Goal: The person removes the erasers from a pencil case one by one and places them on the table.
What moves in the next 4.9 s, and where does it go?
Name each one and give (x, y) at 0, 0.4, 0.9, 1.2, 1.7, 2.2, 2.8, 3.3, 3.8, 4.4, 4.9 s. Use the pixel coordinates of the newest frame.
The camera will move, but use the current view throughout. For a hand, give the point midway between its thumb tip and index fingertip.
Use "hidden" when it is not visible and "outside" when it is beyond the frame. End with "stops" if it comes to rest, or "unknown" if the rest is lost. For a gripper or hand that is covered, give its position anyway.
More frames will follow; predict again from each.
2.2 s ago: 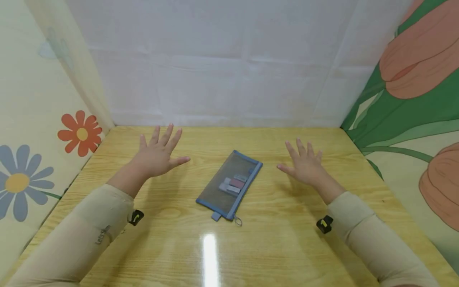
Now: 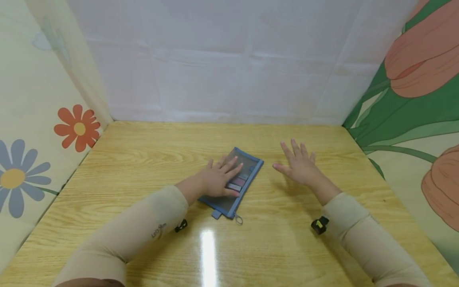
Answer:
blue mesh pencil case: (231, 181) (230, 181) (230, 181) (227, 178) (225, 176) stops

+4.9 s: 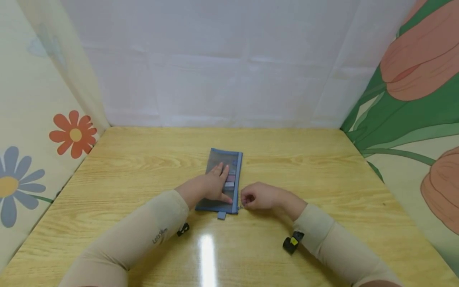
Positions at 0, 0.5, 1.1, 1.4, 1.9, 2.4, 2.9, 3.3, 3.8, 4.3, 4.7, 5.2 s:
right hand: (238, 206) (238, 204) (237, 203) (237, 202) (238, 198) (237, 194) (238, 187) (238, 182) (239, 179) (240, 173) (239, 170) (240, 166)

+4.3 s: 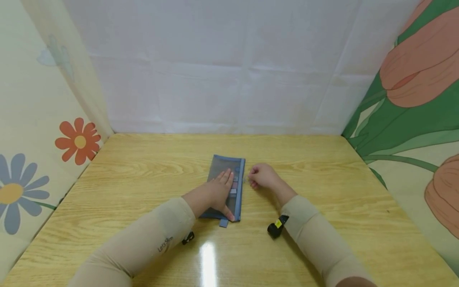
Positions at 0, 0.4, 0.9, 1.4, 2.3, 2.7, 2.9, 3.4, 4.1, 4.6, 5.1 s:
right hand: (242, 178) (241, 176) (242, 172) (243, 168) (243, 164) (244, 162) (244, 162) (244, 161) (246, 163) (252, 161) (251, 165)

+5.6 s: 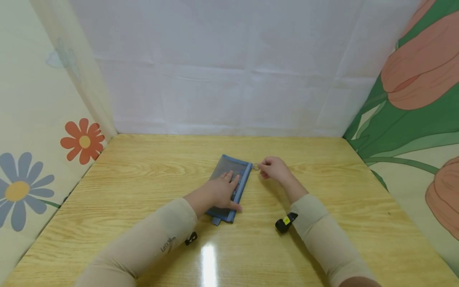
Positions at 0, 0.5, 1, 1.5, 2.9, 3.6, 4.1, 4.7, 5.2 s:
left hand: (234, 191) (233, 191) (232, 188) (231, 184) (226, 183) (217, 175) (213, 179) stops
right hand: (252, 167) (249, 169) (246, 173) (244, 172) (245, 174) (243, 175) (246, 175) (241, 178) (237, 180)

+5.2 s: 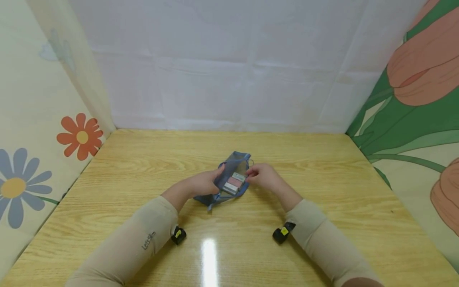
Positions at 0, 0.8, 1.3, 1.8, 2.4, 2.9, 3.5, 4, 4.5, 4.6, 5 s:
pale green eraser: (239, 176) (239, 176) (239, 174) (239, 174) (244, 168) (259, 159) (272, 161) (275, 167) stops
right hand: (238, 178) (236, 181) (236, 179) (237, 177) (243, 170) (256, 161) (268, 162) (272, 168) stops

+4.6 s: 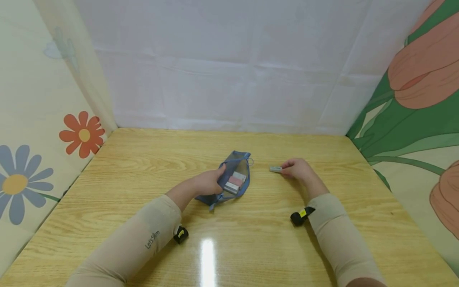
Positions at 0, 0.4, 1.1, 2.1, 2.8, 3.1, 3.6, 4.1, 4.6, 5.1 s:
right hand: (273, 171) (273, 171) (274, 167) (245, 168) (232, 179) (232, 181) (232, 184) (233, 182) (234, 182) (240, 178)

